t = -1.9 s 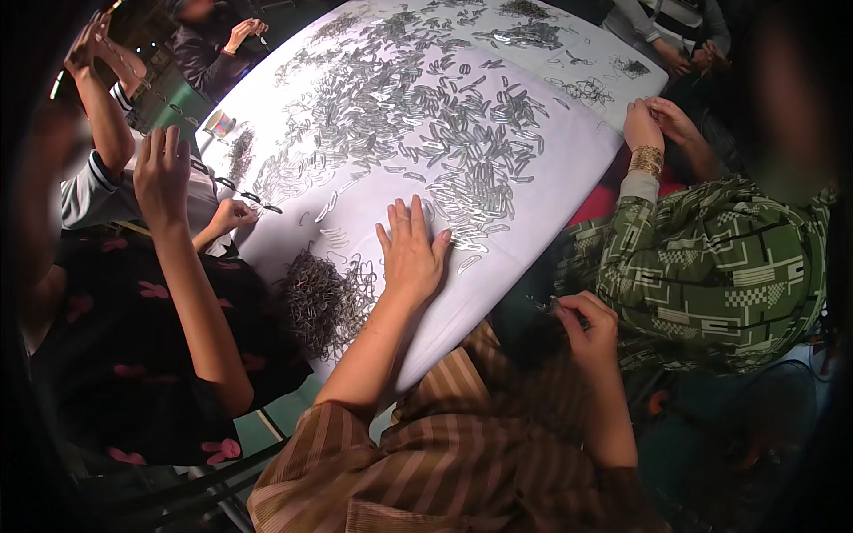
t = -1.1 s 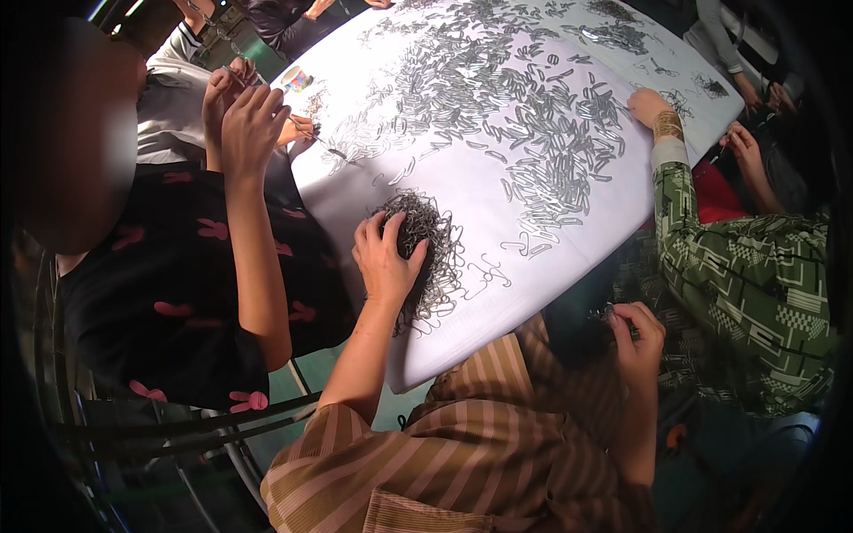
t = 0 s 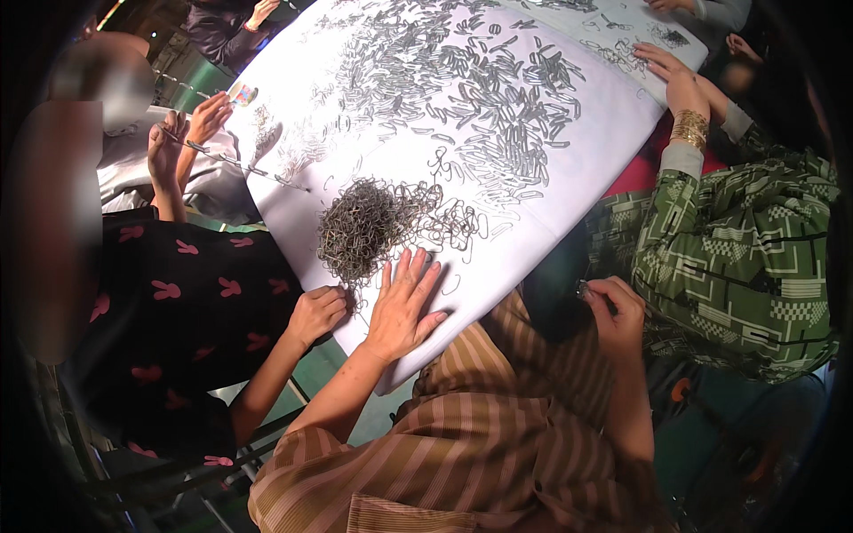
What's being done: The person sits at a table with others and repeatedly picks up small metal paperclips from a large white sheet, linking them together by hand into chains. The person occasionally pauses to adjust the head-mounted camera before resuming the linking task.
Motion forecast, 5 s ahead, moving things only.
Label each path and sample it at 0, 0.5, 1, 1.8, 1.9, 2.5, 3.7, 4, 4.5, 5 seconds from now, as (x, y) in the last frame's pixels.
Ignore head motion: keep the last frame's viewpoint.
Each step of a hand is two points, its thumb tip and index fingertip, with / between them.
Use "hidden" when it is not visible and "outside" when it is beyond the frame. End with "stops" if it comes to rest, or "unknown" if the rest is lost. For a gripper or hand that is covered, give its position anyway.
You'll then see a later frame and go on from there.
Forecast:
metal chain of links and hooks: (580, 290) (568, 292) (565, 295) (565, 285) (567, 291) (553, 278) (546, 274) (545, 276) (551, 273) (562, 277)
small wire hook: hidden hidden hidden hidden hidden hidden (541, 260) (543, 262) (550, 263) (560, 267)
left hand: (448, 314)/(438, 264) (437, 311)/(431, 271) (462, 282)/(440, 239) (443, 206)/(445, 202) (447, 211)/(449, 205) (473, 226)/(480, 219) (536, 269)/(535, 264) (541, 273)/(538, 268) (547, 275)/(545, 269) (557, 275)/(555, 270)
right hand: (591, 291)/(590, 287) (584, 294)/(584, 289) (587, 299)/(584, 294) (577, 289)/(576, 286) (575, 285)/(573, 282) (562, 282)/(564, 277) (557, 276)/(557, 271) (555, 278)/(556, 273) (564, 279)/(563, 274) (574, 282)/(571, 275)

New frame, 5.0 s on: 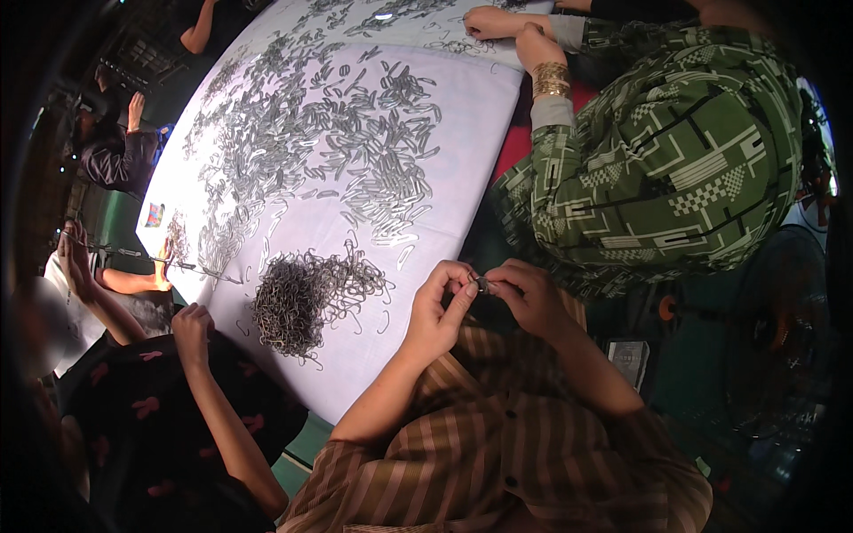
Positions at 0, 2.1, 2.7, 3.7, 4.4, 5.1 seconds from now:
flat oval metal link: hidden hidden (441, 217) (474, 249) (481, 259) (490, 266)
left hand: (474, 287)/(470, 283) (504, 296)/(497, 292) (497, 308)/(494, 303) (484, 280)/(479, 279) (477, 283)/(470, 281) (445, 264)/(424, 237)
right hand: (495, 286)/(489, 281) (740, 509)/(728, 506) (448, 225)/(441, 211) (477, 254)/(475, 252) (486, 266)/(487, 260) (499, 271)/(499, 266)

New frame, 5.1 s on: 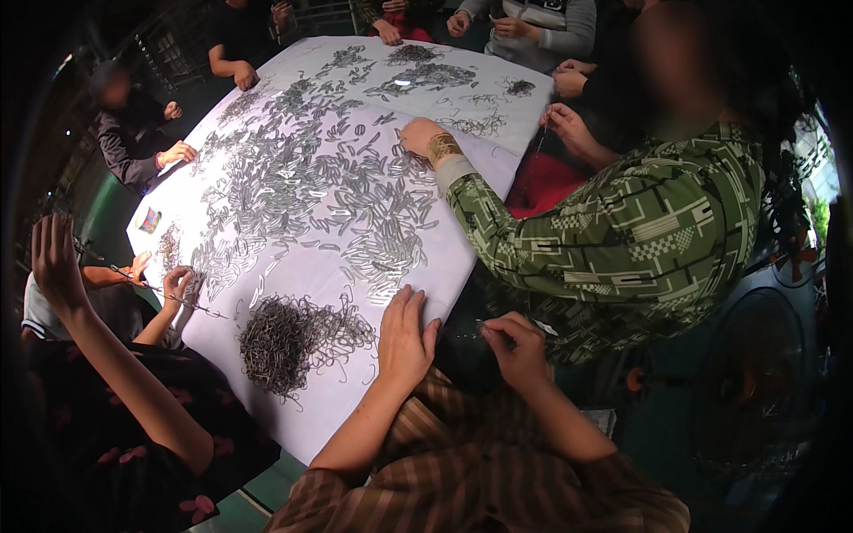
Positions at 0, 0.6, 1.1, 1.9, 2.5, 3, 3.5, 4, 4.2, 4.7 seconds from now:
flat oval metal link: (480, 325) (484, 326) (483, 326) (481, 326) (482, 324) (478, 326) (464, 327) (462, 331) (470, 332) (486, 336)
small wire hook: hidden hidden hidden hidden (337, 275) (343, 275) (397, 286) (453, 320) (462, 318) (476, 326)
left hand: (437, 322)/(421, 295) (415, 289)/(402, 268) (347, 296)/(346, 297) (341, 298)/(343, 300) (326, 280)/(327, 279) (349, 297)/(347, 299) (388, 296)/(385, 294) (452, 332)/(450, 327) (463, 329)/(460, 328) (476, 333)/(473, 335)
right hand: (488, 330)/(488, 326) (490, 331)/(489, 326) (488, 329)/(488, 325) (487, 330)/(487, 327) (487, 329)/(487, 324) (485, 331)/(485, 327) (472, 330)/(471, 326) (467, 335)/(467, 330) (477, 335)/(479, 329) (495, 339)/(495, 333)

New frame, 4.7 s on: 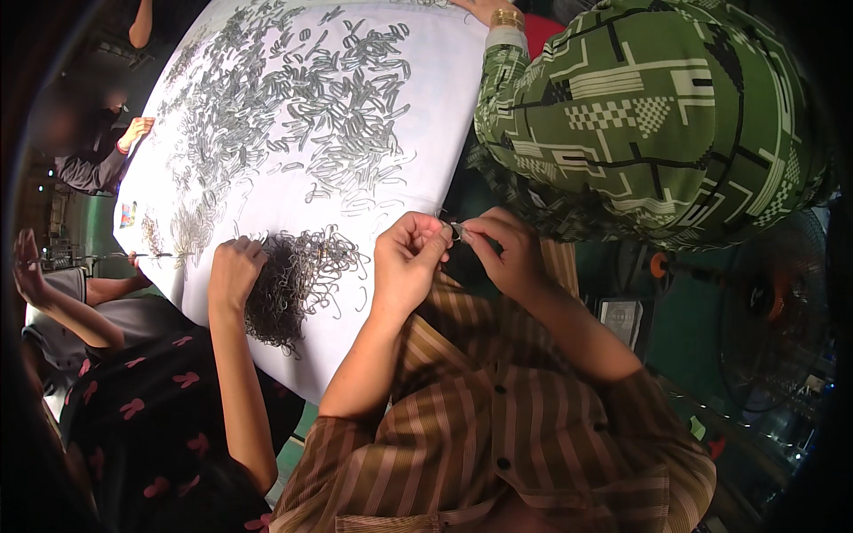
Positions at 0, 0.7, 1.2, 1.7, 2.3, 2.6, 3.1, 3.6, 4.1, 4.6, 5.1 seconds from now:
metal chain of links and hooks: (453, 235) (442, 246) (445, 258) (450, 240) (470, 236) (466, 238) (477, 240) (461, 253) stops
small wire hook: (444, 220) (441, 242) hidden hidden hidden hidden hidden hidden hidden hidden hidden
flat oval metal link: hidden hidden (396, 160) (442, 206) (468, 221) (477, 223) (484, 223) (469, 239) stops
left hand: (444, 227)/(442, 230) (441, 243)/(438, 238) (452, 252)/(450, 249) (456, 241)/(453, 238) (469, 245)/(463, 242) (376, 211)/(374, 207) (311, 192)/(312, 197) (357, 299)/(353, 297) (360, 316)/(356, 312) (331, 291)/(329, 291) (346, 258)/(346, 252)
right hand: (466, 231)/(466, 226) (455, 213)/(453, 205) (410, 165)/(408, 164) (452, 209)/(452, 202) (479, 225)/(478, 219) (486, 227)/(486, 223) (491, 227)/(492, 222) (478, 240)/(479, 236) stops

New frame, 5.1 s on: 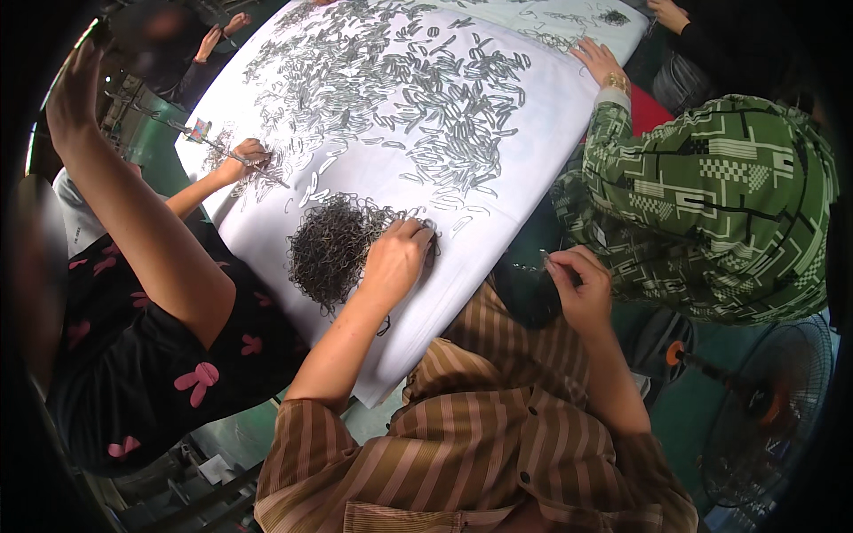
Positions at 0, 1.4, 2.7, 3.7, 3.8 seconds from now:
metal chain of links and hooks: (532, 266) (510, 270) (522, 268) (508, 272) (507, 273)
flat oval metal link: (545, 256) (515, 260) (524, 266) hidden hidden
small wire hook: hidden (448, 235) (515, 255) hidden hidden
left hand: (421, 243)/(422, 239) (434, 245)/(430, 243) (512, 256)/(509, 256) (507, 289)/(502, 283) (507, 288)/(502, 282)
right hand: (552, 263)/(553, 259) (528, 268)/(529, 266) (537, 270)/(535, 265) (506, 236)/(504, 231) (508, 241)/(507, 236)

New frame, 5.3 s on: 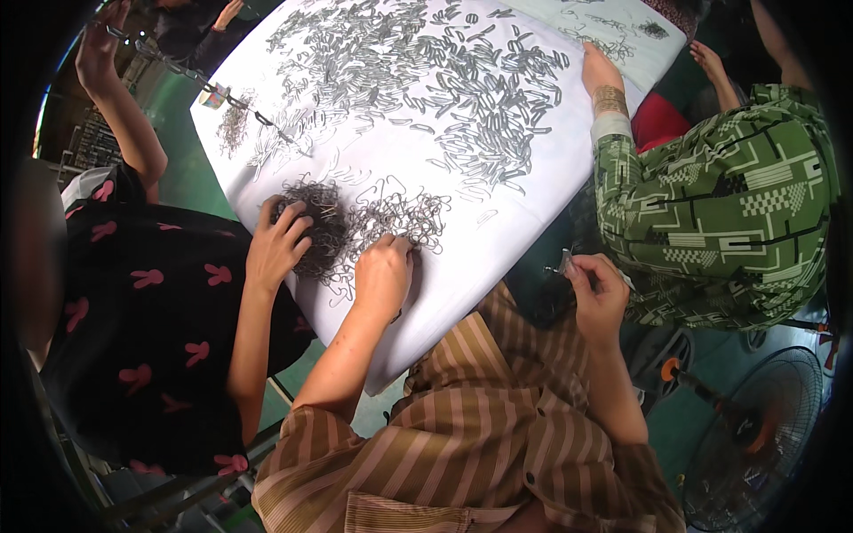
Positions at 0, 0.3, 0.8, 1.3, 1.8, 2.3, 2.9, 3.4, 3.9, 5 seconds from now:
metal chain of links and hooks: (553, 269) (552, 276) (551, 263) (536, 256) (532, 254) (530, 257) (535, 260) (547, 259) hidden (560, 258)
flat oval metal link: (565, 259) (564, 262) (563, 254) (539, 251) (533, 251) hidden hidden hidden hidden hidden
small wire hook: hidden hidden (419, 222) (533, 240) (530, 239) (530, 247) (535, 250) hidden hidden hidden
flat oval metal link: hidden hidden hidden hidden hidden (504, 178) (504, 178) (504, 178) (496, 177) (574, 231)
left hand: (403, 255)/(402, 258) (399, 254)/(399, 254) (418, 234)/(415, 233) (532, 247)/(529, 244) (528, 241)/(526, 238) (526, 249)/(525, 245) (530, 253)/(527, 251) (544, 266)/(547, 262) (545, 276)/(549, 267) (551, 266)/(553, 258)
right hand: (569, 264)/(571, 262) (570, 267)/(572, 265) (570, 261)/(569, 258) (549, 256)/(549, 253) (540, 256)/(541, 253) (536, 262)/(539, 257) (540, 264)/(542, 258) (540, 220)/(539, 210) (495, 187)/(498, 180) (566, 247)/(566, 239)

